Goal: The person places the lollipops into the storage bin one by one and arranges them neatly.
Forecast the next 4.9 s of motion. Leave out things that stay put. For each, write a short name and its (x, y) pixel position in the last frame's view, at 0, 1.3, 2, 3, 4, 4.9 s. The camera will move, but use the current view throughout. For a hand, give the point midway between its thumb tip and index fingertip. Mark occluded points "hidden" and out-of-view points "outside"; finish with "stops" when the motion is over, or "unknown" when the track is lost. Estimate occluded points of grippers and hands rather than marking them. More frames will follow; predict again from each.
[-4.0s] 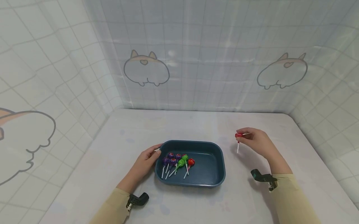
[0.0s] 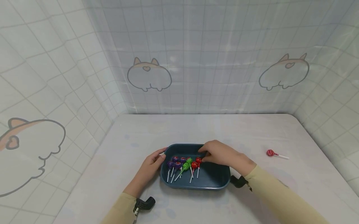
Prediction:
red lollipop with white stick: (272, 154) (272, 154) (272, 154) (272, 154) (270, 152) (267, 145)
right hand: (196, 159) (228, 144) (243, 143) (263, 148) (264, 154) (261, 145)

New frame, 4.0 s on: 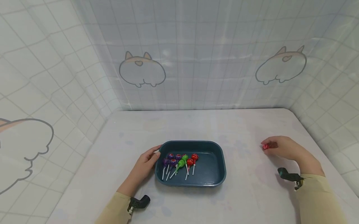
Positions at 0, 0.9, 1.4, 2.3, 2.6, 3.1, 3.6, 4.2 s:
red lollipop with white stick: (266, 147) (263, 140) (256, 140) (225, 141) (211, 145) (199, 160) (198, 164) (197, 165)
right hand: (260, 149) (257, 141) (251, 140) (222, 140) (206, 147) (195, 160) (194, 165) (194, 165)

